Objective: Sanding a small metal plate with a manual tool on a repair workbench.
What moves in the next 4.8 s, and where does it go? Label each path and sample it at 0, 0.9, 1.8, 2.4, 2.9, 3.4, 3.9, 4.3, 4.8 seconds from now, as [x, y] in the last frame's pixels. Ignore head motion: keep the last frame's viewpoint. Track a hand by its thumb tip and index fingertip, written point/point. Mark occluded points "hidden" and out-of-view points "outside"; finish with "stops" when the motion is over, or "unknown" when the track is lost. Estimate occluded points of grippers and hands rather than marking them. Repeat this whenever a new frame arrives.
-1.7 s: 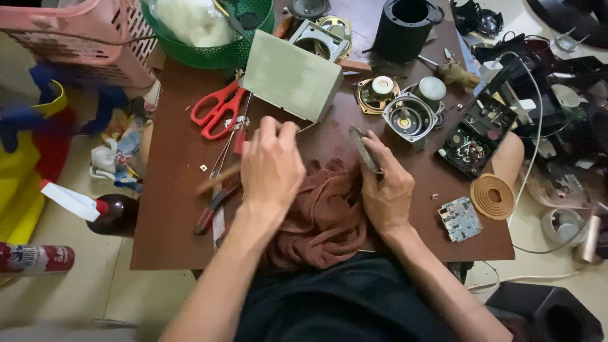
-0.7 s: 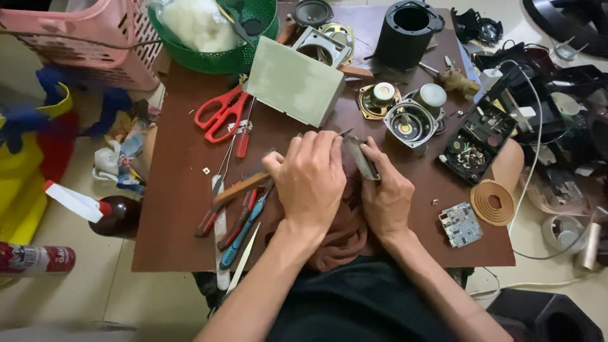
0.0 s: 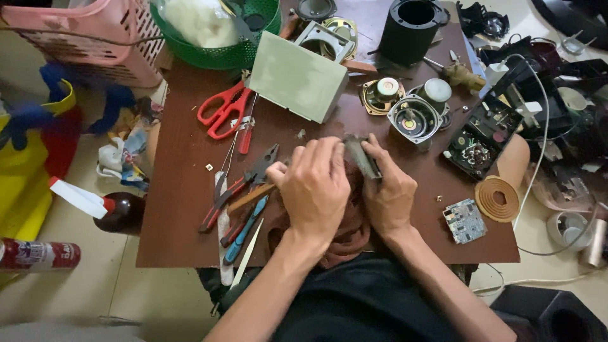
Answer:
wooden-handled knife: [266, 189] [264, 183] [268, 183] [269, 185] [258, 183] [245, 180] stops
left hand: [340, 145]/[339, 143] [337, 138]/[336, 137] [338, 135]/[337, 135] [341, 137]/[338, 135] [341, 139]/[334, 143] [330, 141]/[332, 134] [321, 145]/[336, 136] [326, 153]/[341, 147] [326, 148]/[337, 141]

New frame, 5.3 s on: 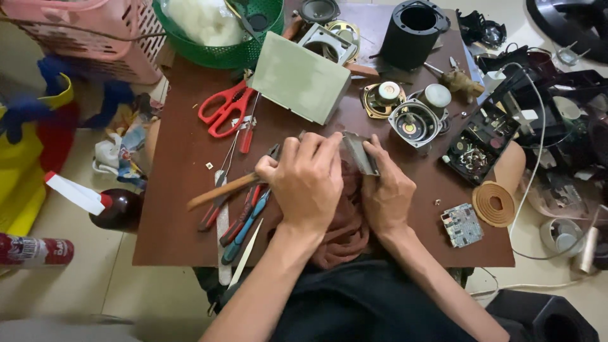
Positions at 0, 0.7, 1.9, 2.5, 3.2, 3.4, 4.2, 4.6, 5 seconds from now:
wooden-handled knife: [247, 180] [250, 183] [253, 185] [252, 184] [255, 187] [250, 181] [256, 192] [252, 183] [256, 194]
left hand: [328, 146]/[339, 140] [331, 148]/[339, 143] [332, 151]/[340, 146] [331, 145]/[338, 145] [332, 145]/[334, 139] [332, 144]/[335, 144] [337, 154]/[340, 156] [331, 147]/[334, 144] [340, 152]/[342, 153]

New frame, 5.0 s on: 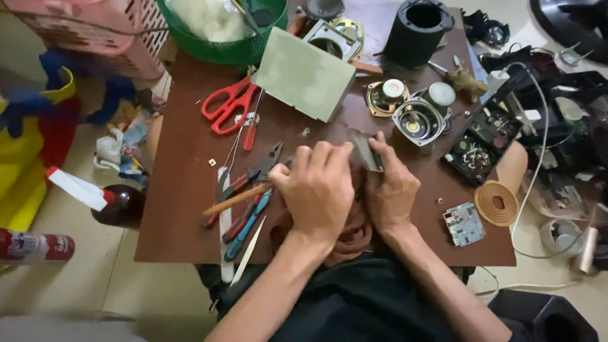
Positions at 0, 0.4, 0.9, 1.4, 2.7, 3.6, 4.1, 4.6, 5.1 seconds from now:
wooden-handled knife: [261, 188] [258, 174] [252, 147] [265, 177] [271, 190] [269, 188] [260, 203] [256, 210] [253, 205]
small gray metal plate: [365, 151] [366, 150] [367, 153] [365, 150] [372, 147] [366, 146] [356, 158] [364, 156] [373, 137]
left hand: [345, 148]/[348, 149] [337, 140]/[342, 137] [342, 147]/[345, 145] [343, 142]/[343, 137] [363, 160]/[365, 166] [369, 164]/[365, 173] [338, 170]/[339, 161] [318, 181]/[330, 173] [322, 187]/[333, 179]
right hand: [375, 158]/[369, 141] [375, 163]/[370, 141] [374, 164]/[370, 141] [374, 161]/[369, 139] [374, 159]/[373, 140] [365, 160]/[372, 139] [359, 171]/[362, 143] [373, 165]/[378, 167] [366, 152]/[370, 150]

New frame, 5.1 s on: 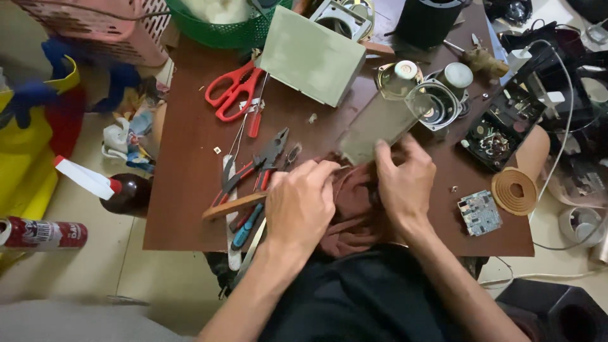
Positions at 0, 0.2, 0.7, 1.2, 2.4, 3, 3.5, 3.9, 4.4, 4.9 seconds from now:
wooden-handled knife: [258, 198] [252, 177] [258, 150] [265, 141] [268, 127] [267, 129] [261, 143] [247, 163] [247, 164] [250, 153]
small gray metal plate: [382, 125] [387, 118] [379, 116] [374, 111] [373, 112] [374, 113] [374, 114] [359, 147] [381, 160] [369, 153]
left hand: [329, 179]/[340, 170] [328, 166]/[340, 158] [334, 144]/[329, 143] [332, 135]/[334, 137] [329, 139]/[333, 142] [333, 137]/[335, 140] [331, 145]/[332, 148] [321, 153]/[320, 152] [321, 154]/[321, 150] [324, 148]/[325, 149]
right hand: [375, 142]/[379, 139] [390, 140]/[395, 136] [362, 144]/[374, 145] [361, 144]/[373, 153] [361, 146]/[373, 153] [359, 147]/[372, 153] [361, 144]/[370, 148] [381, 146]/[393, 123] [427, 127]/[381, 137] [370, 149]/[372, 124]

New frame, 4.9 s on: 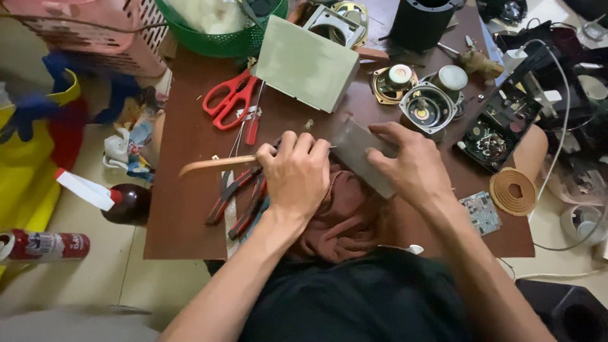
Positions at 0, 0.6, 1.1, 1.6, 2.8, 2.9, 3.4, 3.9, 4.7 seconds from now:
wooden-handled knife: [247, 160] [260, 164] [256, 158] [258, 164] [254, 152] [257, 160] [254, 170] [257, 189] [257, 178]
left hand: [320, 152]/[322, 153] [329, 162]/[333, 161] [332, 161]/[333, 159] [336, 159]/[332, 157] [326, 152]/[326, 150] [333, 161]/[332, 160] [327, 158]/[325, 155] [330, 170]/[328, 167] [326, 158]/[324, 153]
right hand: [366, 153]/[368, 128] [368, 153]/[374, 134] [368, 153]/[374, 134] [366, 154]/[372, 133] [369, 154]/[375, 139] stops

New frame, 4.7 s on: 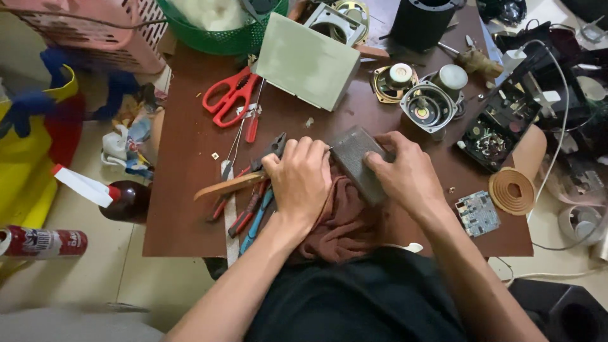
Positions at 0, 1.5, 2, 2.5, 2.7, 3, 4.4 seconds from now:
wooden-handled knife: [257, 177] [259, 179] [259, 176] [253, 180] [259, 183] [265, 169] [271, 205]
small gray metal plate: [361, 163] [361, 164] [360, 165] [362, 163] [363, 162] [356, 161] [359, 143]
right hand: [367, 155]/[376, 141] [369, 157]/[376, 140] [369, 158]/[376, 142] [364, 162]/[378, 147] [360, 150]/[369, 139] [358, 148]/[354, 157] [363, 172]/[377, 127]

